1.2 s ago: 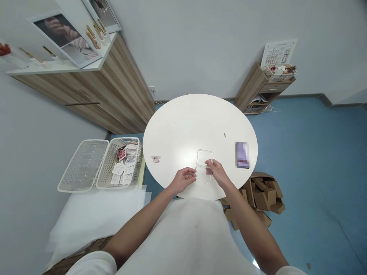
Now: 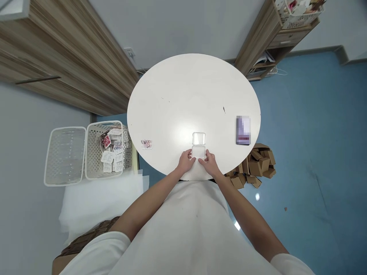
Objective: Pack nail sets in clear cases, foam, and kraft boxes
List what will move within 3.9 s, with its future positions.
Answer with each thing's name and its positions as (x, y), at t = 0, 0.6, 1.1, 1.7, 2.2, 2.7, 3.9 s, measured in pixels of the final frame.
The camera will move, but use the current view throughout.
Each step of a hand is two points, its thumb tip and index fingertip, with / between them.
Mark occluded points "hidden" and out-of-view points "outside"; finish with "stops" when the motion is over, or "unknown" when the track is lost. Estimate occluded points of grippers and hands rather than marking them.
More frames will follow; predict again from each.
clear hinged plastic case: (198, 146) (198, 145) (199, 136) stops
left hand: (195, 158)/(192, 150) (193, 160)/(190, 153) (195, 150)/(193, 143) (196, 149)/(191, 142) (186, 166)/(181, 160) (172, 172)/(170, 165) (146, 150)/(146, 139)
right hand: (200, 159)/(206, 150) (206, 159)/(207, 153) (205, 150)/(204, 143) (205, 148)/(206, 141) (208, 153)/(209, 145) (199, 161)/(202, 149) (156, 150)/(154, 138)

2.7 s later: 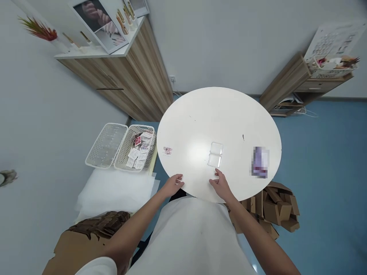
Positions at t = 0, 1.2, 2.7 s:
card of pink press-on nails: (168, 150) (169, 152) (215, 160)
left hand: (184, 183)/(183, 177) (166, 156)/(169, 147) (210, 167)/(213, 154)
right hand: (212, 179)/(216, 169) (174, 159)/(175, 148) (218, 168)/(219, 156)

